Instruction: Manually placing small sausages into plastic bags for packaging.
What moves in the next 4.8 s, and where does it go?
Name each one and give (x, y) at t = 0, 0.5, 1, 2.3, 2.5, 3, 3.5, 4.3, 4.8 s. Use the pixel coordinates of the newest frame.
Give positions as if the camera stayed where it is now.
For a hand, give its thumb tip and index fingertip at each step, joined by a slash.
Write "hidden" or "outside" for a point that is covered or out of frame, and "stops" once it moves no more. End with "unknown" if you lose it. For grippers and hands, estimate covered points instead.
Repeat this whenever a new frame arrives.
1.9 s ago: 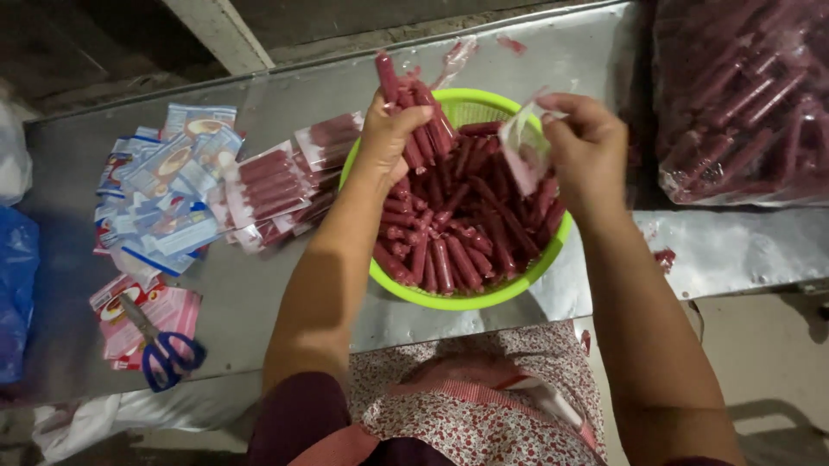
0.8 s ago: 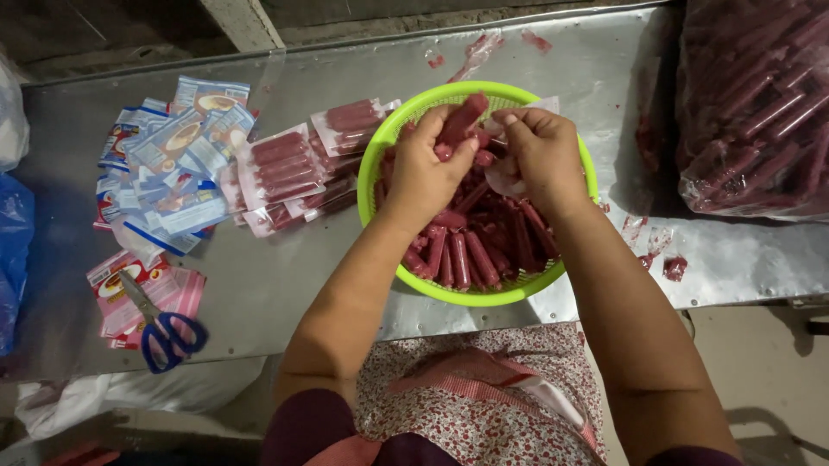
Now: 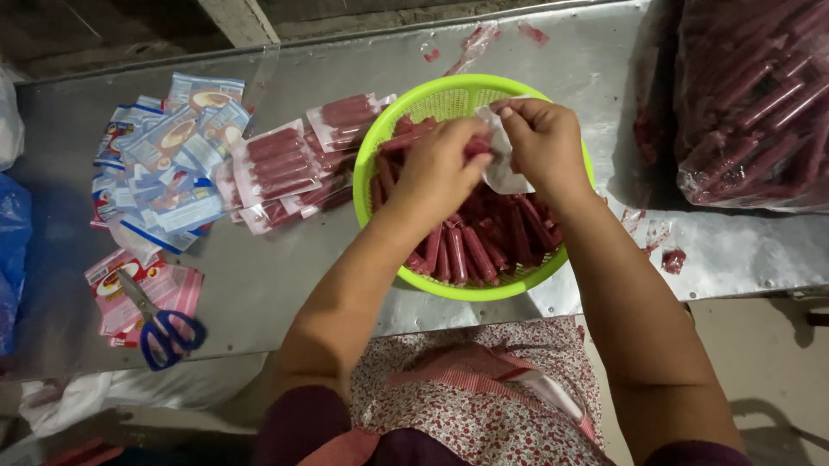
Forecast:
pink printed plastic bag: (506, 149) (530, 138) (512, 143) (516, 145) (514, 147) (514, 156) (485, 153) (441, 140) (448, 151)
handful of red sausages: hidden hidden (453, 105) (449, 118) (492, 129) hidden hidden hidden hidden
left hand: (488, 157)/(485, 127) (457, 182)/(460, 142) (483, 101)/(466, 76) (466, 135)/(453, 94) (511, 132)/(507, 102) (511, 99)/(517, 86) (473, 157)/(481, 138) (424, 143)/(432, 100) (443, 130)/(448, 83)
right hand: (505, 111)/(493, 105) (560, 94)/(545, 94) (531, 101)/(517, 102) (538, 100)/(524, 103) (526, 102)/(513, 107) (516, 107)/(502, 122) (520, 131)/(524, 84) (493, 135)/(460, 120) (482, 137)/(472, 122)

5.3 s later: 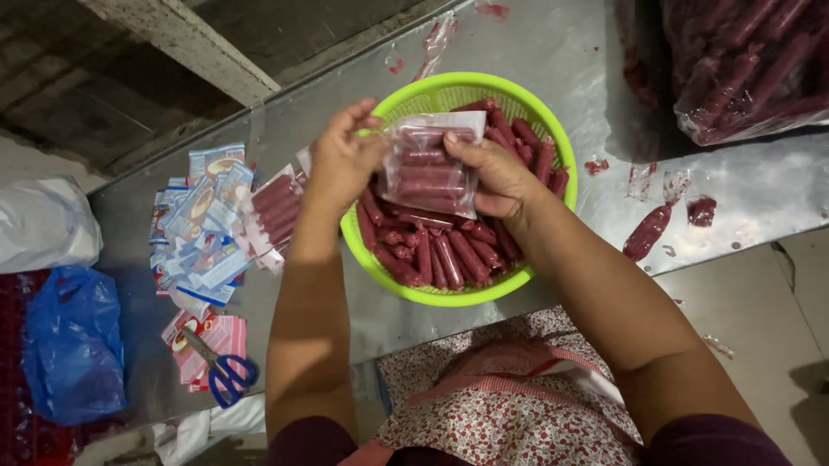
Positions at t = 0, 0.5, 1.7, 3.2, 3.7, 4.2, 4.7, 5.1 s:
pink printed plastic bag: (433, 163) (445, 164) (460, 152) (292, 194) stops
pink printed plastic bag: hidden hidden hidden (202, 334) (206, 331) (91, 323) (322, 184) (477, 144)
left hand: (386, 138)/(371, 102) (370, 128)/(376, 122) (372, 191)/(354, 181) (179, 363)/(175, 366) (189, 357)/(186, 361) (123, 347)/(117, 344) (348, 238)/(310, 216) (357, 207)/(331, 186)
right hand: (438, 138)/(430, 141) (445, 138)/(439, 141) (450, 137)/(418, 127) (462, 144)/(440, 130) (482, 136)/(462, 121) (450, 187)/(422, 183) (367, 206)/(359, 204) (479, 127)/(493, 134)

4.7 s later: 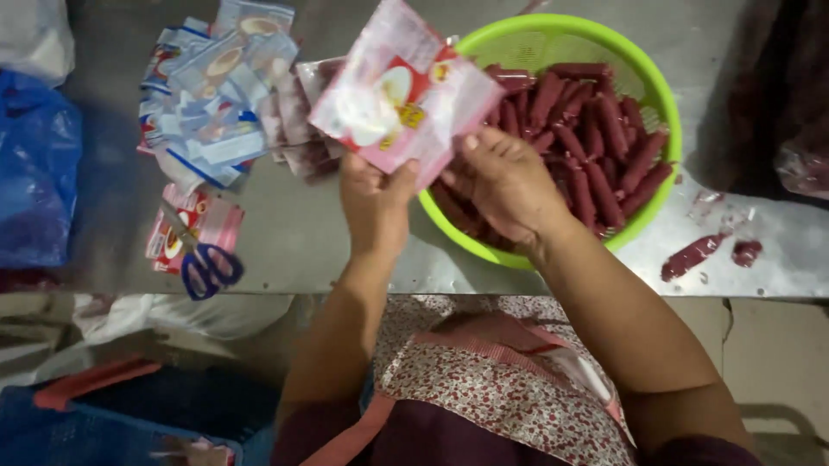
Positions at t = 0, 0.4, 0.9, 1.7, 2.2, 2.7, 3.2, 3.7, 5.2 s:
pink printed plastic bag: (404, 97) (586, 116) (623, 106) (727, 171) (685, 169) (664, 157) (708, 156) (571, 102) (566, 85)
handful of red sausages: hidden hidden hidden hidden hidden (587, 198) (596, 150) (533, 167) (488, 156)
left hand: (415, 168)/(380, 128) (464, 137)/(445, 101) (596, 109)/(591, 113) (551, 231)/(613, 197) (550, 207)/(601, 206) (562, 211)/(590, 192) (572, 176)/(601, 139) (540, 176)/(563, 143) (515, 142)/(518, 116)
right hand: (462, 139)/(446, 135) (610, 98)/(627, 111) (666, 95)/(663, 107) (790, 130)/(792, 129) (743, 142)/(740, 134) (722, 127)/(715, 117) (760, 121)/(757, 111) (589, 89)/(584, 71) (514, 142)/(537, 124)

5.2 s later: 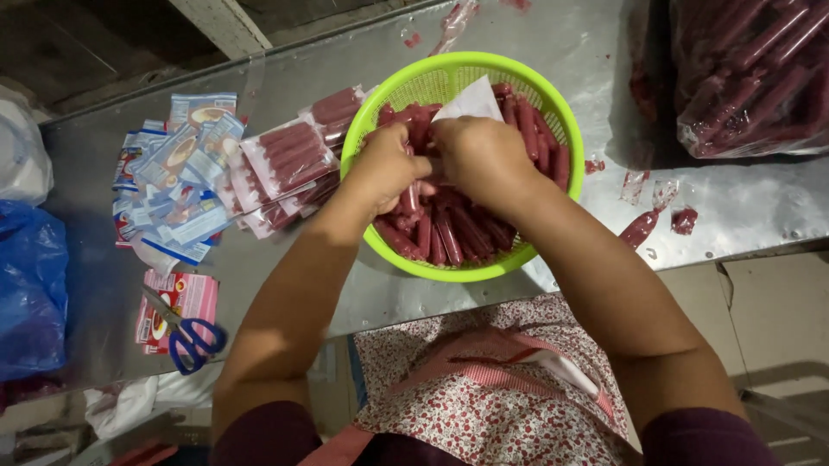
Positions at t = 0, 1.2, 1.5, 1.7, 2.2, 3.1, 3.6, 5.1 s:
pink printed plastic bag: (469, 106) (475, 150) (478, 145) (483, 157) (502, 158) (474, 159) (456, 172) (494, 118)
handful of red sausages: (414, 181) (454, 164) hidden hidden hidden hidden hidden hidden
left hand: (434, 164)/(432, 142) (461, 204)/(468, 176) (470, 199)/(461, 185) (468, 175)/(466, 168) (341, 136)/(343, 81) (453, 190)/(449, 170) (440, 160)/(452, 131) (404, 133)/(410, 108)
right hand: (433, 164)/(449, 145) (470, 131)/(459, 124) (475, 135)/(465, 129) (485, 129)/(473, 124) (512, 112)/(501, 97) (478, 130)/(464, 109) (509, 108)/(502, 87) (524, 128)/(506, 73)

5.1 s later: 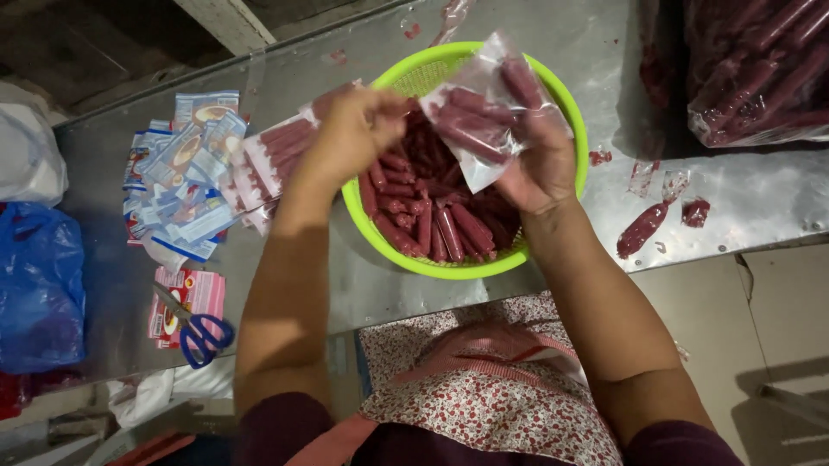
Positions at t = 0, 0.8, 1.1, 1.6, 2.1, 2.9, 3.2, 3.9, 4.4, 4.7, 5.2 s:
pink printed plastic bag: (490, 111) (470, 139) (477, 151) (463, 151) (454, 130) (474, 125) (483, 127) (469, 148) (294, 114) (320, 135) (347, 96)
red sausage: (395, 110) (391, 103) (454, 119) hidden hidden hidden hidden hidden hidden hidden hidden
left hand: (399, 130)/(406, 103) (368, 102)/(349, 89) (455, 130)/(438, 105) (432, 118)/(435, 105) (423, 113)/(419, 109) (427, 128)/(433, 107) (418, 117)/(415, 92) (431, 111)/(430, 107) (253, 106)/(252, 104) (258, 150)/(249, 139) (203, 295)/(193, 290)
right hand: (520, 121)/(502, 64) (558, 93)/(462, 90) (523, 114)/(461, 96) (489, 116)/(463, 99) (471, 124)/(449, 107) (488, 129)/(476, 100) (508, 114)/(490, 101) (556, 93)/(478, 99) (526, 108)/(496, 123) (510, 123)/(496, 127) (502, 126)/(495, 132)

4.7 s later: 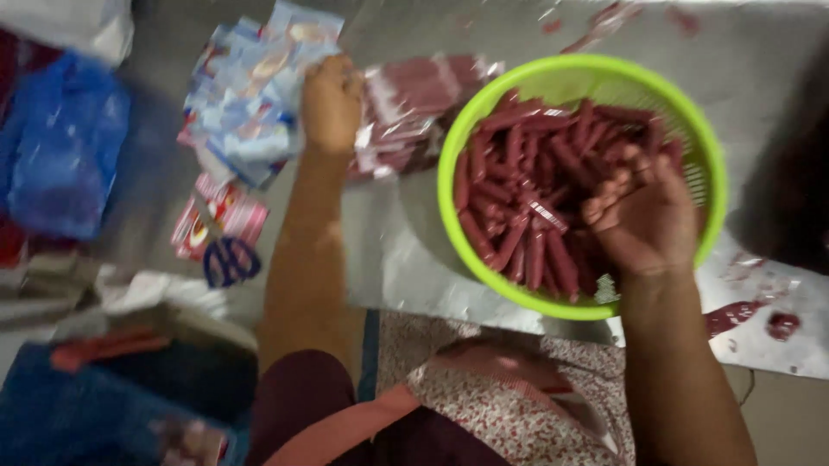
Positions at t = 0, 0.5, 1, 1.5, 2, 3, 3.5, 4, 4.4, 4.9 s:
pink printed plastic bag: (417, 88) (462, 56) stops
pink printed plastic bag: (220, 217) (220, 217) (227, 206) (234, 189) (363, 190) (645, 229) (660, 266) (730, 242) outside outside
left hand: (352, 81)/(346, 66) (240, 208)/(230, 198) (222, 194)/(224, 204) (205, 176)/(212, 171) (341, 148)/(347, 157) (639, 256)/(639, 222) (644, 265)/(648, 257) (684, 224)/(705, 193) (700, 186)/(664, 121) (637, 169)/(654, 119)
right hand: (656, 156)/(632, 153) (644, 155)/(630, 158) (640, 156)/(633, 159) (634, 160)/(624, 157) (446, 229)/(444, 175) (637, 217)/(637, 250) (647, 249)/(645, 282) (783, 268)/(793, 265) outside outside

